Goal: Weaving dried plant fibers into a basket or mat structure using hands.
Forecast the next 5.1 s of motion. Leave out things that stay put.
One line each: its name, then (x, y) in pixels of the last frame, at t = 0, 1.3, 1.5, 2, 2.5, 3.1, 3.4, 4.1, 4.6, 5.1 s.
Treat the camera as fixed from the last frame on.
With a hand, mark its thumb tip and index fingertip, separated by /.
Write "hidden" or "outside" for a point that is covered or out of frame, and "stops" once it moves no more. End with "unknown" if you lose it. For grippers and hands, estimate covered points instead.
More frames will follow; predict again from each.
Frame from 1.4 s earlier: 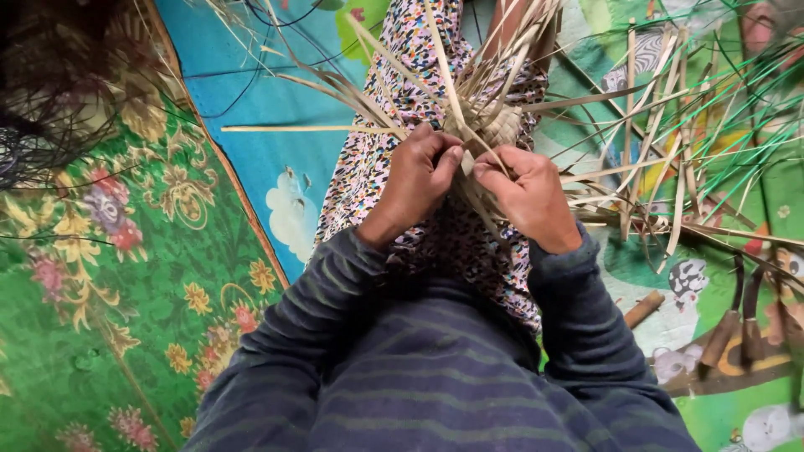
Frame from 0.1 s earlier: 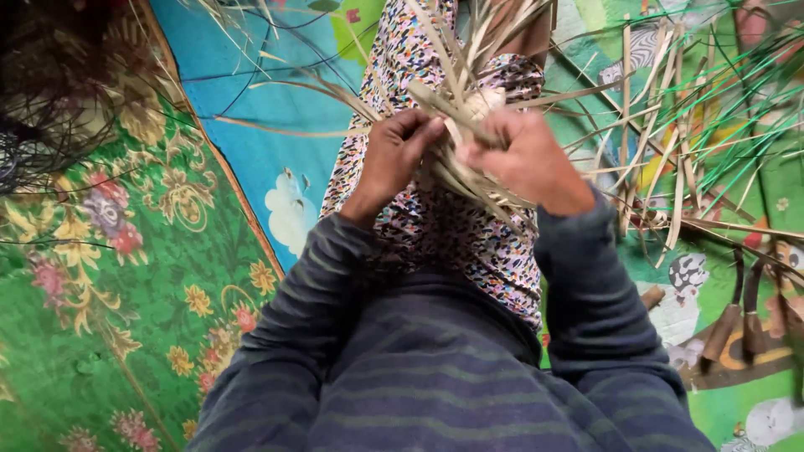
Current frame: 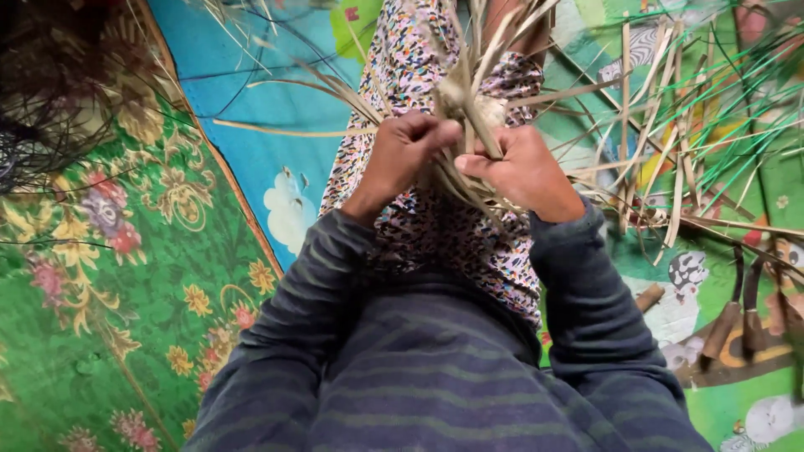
left hand: (454, 134)/(448, 136) (454, 147)/(466, 126) (446, 127)/(444, 148) (445, 124)/(447, 130) (450, 118)/(445, 127) (453, 113)/(448, 128) (390, 32)/(397, 51) (427, 144)/(431, 137) (425, 153)/(432, 153) (441, 150)/(439, 157)
right hand: (465, 170)/(481, 175) (462, 122)/(465, 117) (462, 163)/(472, 158) (661, 137)/(704, 137) (424, 196)/(492, 125) (470, 194)/(502, 119) (465, 190)/(503, 121) (437, 190)/(491, 117) (442, 163)/(462, 122) (443, 165)/(461, 122)

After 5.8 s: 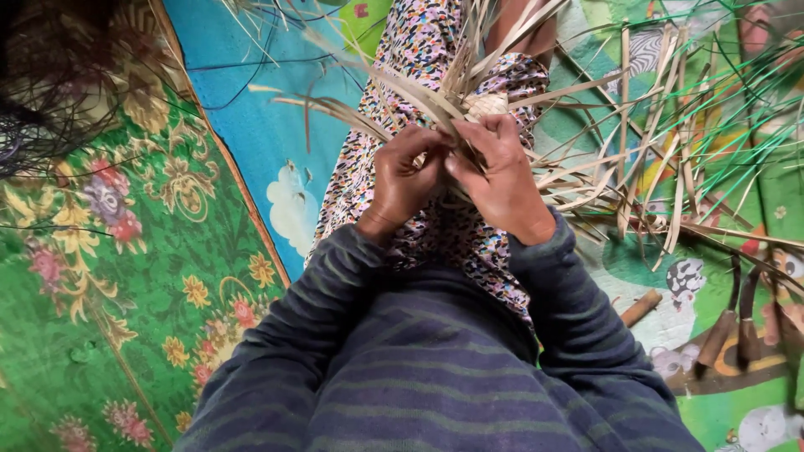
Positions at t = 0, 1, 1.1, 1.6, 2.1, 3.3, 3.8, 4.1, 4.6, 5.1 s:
left hand: (447, 143)/(455, 146) (431, 128)/(432, 134) (436, 131)/(435, 134) (472, 149)/(468, 151) (470, 147)/(462, 155) (449, 156)/(463, 162) (469, 138)/(465, 149) (463, 138)/(462, 142) (450, 129)/(443, 121) (459, 140)/(465, 131)
right hand: (451, 162)/(446, 129) (570, 217)/(614, 196) (581, 213)/(642, 189) (539, 112)/(537, 84) (508, 98)/(596, 27) (451, 114)/(479, 114) (342, 268)/(335, 267) (423, 169)/(481, 87) (482, 124)/(501, 99) (496, 109)/(484, 86)

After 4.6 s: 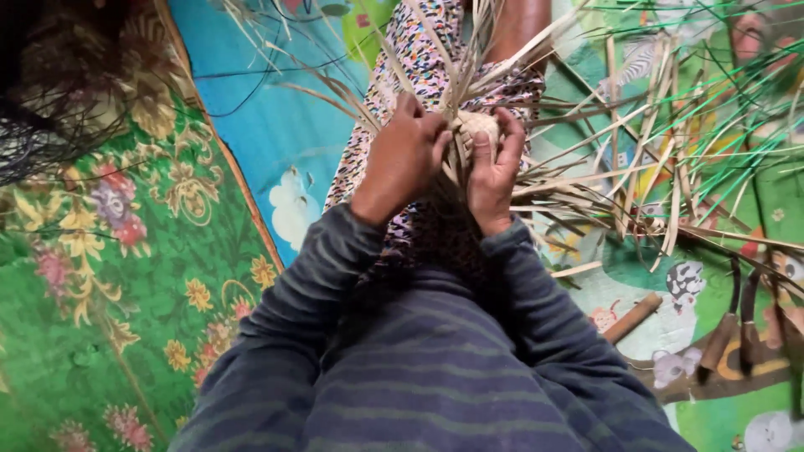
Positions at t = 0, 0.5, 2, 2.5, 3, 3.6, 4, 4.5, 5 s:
partly woven dried-fiber basket with loose strands: (470, 138) (466, 141) (450, 144) (447, 148) (452, 147) (459, 145) (454, 140) (452, 151) (448, 151)
left hand: (449, 137)/(442, 130) (457, 147)/(463, 139) (414, 169)/(414, 167) (414, 166)/(408, 168) (407, 174)/(414, 171) (424, 162)/(428, 162) (430, 171)/(427, 179) (422, 161)/(426, 159) (429, 158)/(425, 165)
right hand: (480, 132)/(499, 108) (494, 117)/(482, 96) (459, 107)/(473, 99) (466, 123)/(494, 120) (421, 198)/(414, 199) (432, 186)/(445, 187) (437, 157)/(430, 172) (662, 30)/(468, 26) (423, 138)/(428, 142)

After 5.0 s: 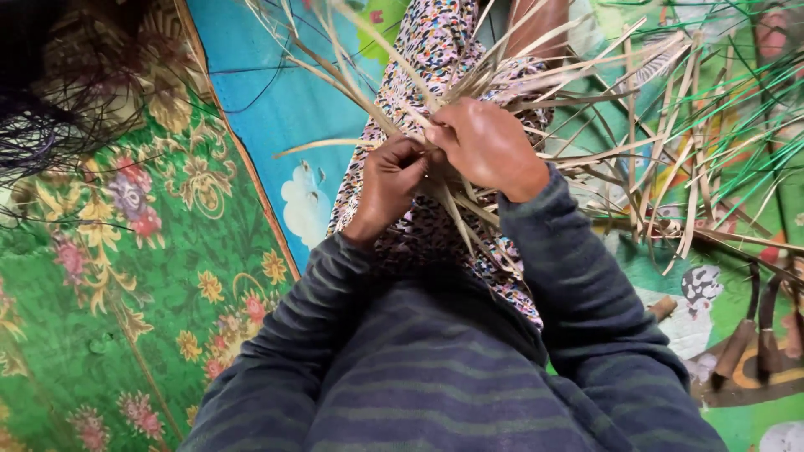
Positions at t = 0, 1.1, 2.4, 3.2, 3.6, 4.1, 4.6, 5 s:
partly woven dried-fiber basket with loose strands: (460, 148) (471, 141) (466, 155) (466, 149) (474, 141) (469, 128) (472, 135) (457, 140)
left hand: (440, 155)/(435, 162) (445, 148)/(442, 165) (448, 157)/(456, 158) (447, 161)/(435, 181) (469, 144)/(447, 171) (456, 112)/(449, 139) (457, 122)/(454, 146) (423, 154)/(432, 147)
right hand: (434, 134)/(440, 138) (472, 165)/(467, 166) (444, 129)/(447, 121) (480, 197)/(482, 197) (479, 171)/(493, 185) (576, 225)/(580, 224) (464, 202)/(509, 121) (415, 196)/(466, 101)

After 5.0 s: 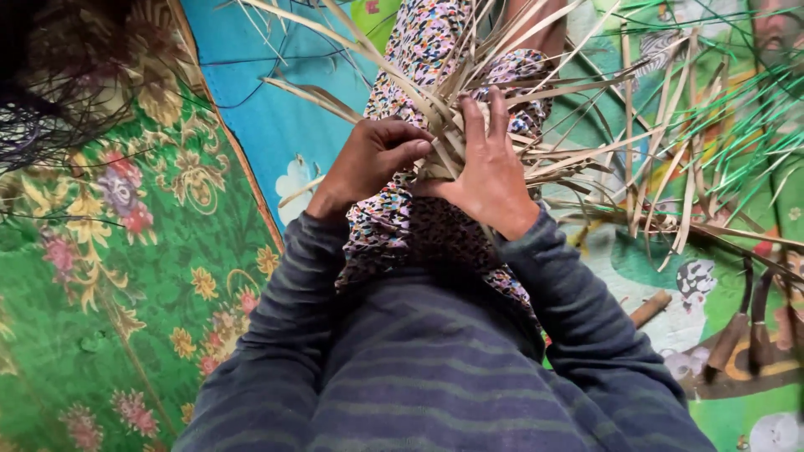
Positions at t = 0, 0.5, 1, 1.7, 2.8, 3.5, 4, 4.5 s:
left hand: (423, 149)/(432, 142) (420, 161)/(431, 146) (426, 140)/(432, 161) (427, 141)/(423, 132) (442, 143)/(425, 159) (460, 170)/(440, 175) (454, 155)/(435, 177) (449, 151)/(427, 166)
right hand: (414, 191)/(467, 96) (419, 192)/(467, 101) (428, 183)/(467, 102) (432, 151)/(437, 131) (577, 194)/(599, 195) (477, 95)/(496, 122) (410, 139)/(412, 128) (393, 210)/(421, 172)

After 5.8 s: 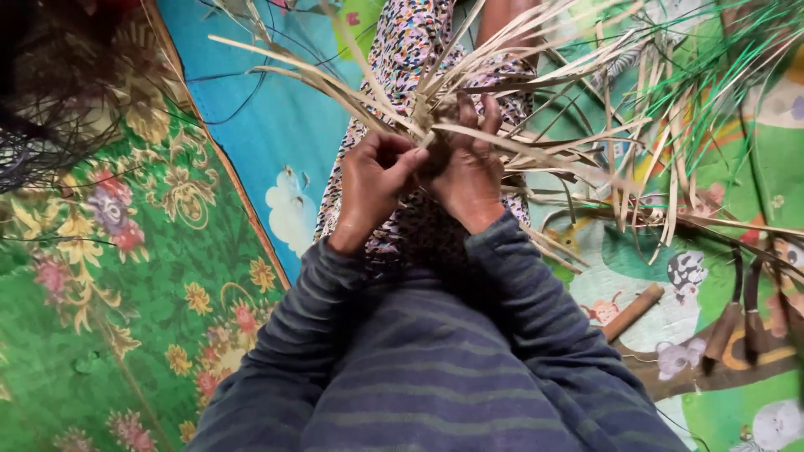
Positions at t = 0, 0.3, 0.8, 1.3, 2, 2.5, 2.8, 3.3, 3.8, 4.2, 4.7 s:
partly woven dried-fiber basket with loose strands: (442, 129) (438, 132) (439, 136) (437, 135) (432, 136) (441, 140) (443, 135) (440, 138) (455, 138) (457, 139) (446, 153)
left hand: (425, 153)/(410, 150) (413, 155)/(406, 157) (413, 152)/(405, 152) (415, 149)/(416, 154) (405, 143)/(412, 136) (423, 135)/(430, 137) (416, 129)/(424, 127) (441, 141)/(445, 135) (435, 142)/(432, 142) (433, 142)/(430, 133) (417, 147)/(423, 131)
right hand: (427, 154)/(440, 104) (416, 177)/(466, 93) (430, 112)/(434, 113) (433, 94)/(444, 94) (415, 120)/(433, 121) (458, 143)/(459, 129) (462, 145)/(476, 154) (439, 125)/(460, 134) (431, 89)/(454, 84) (415, 97)/(448, 88) (416, 146)/(420, 128)

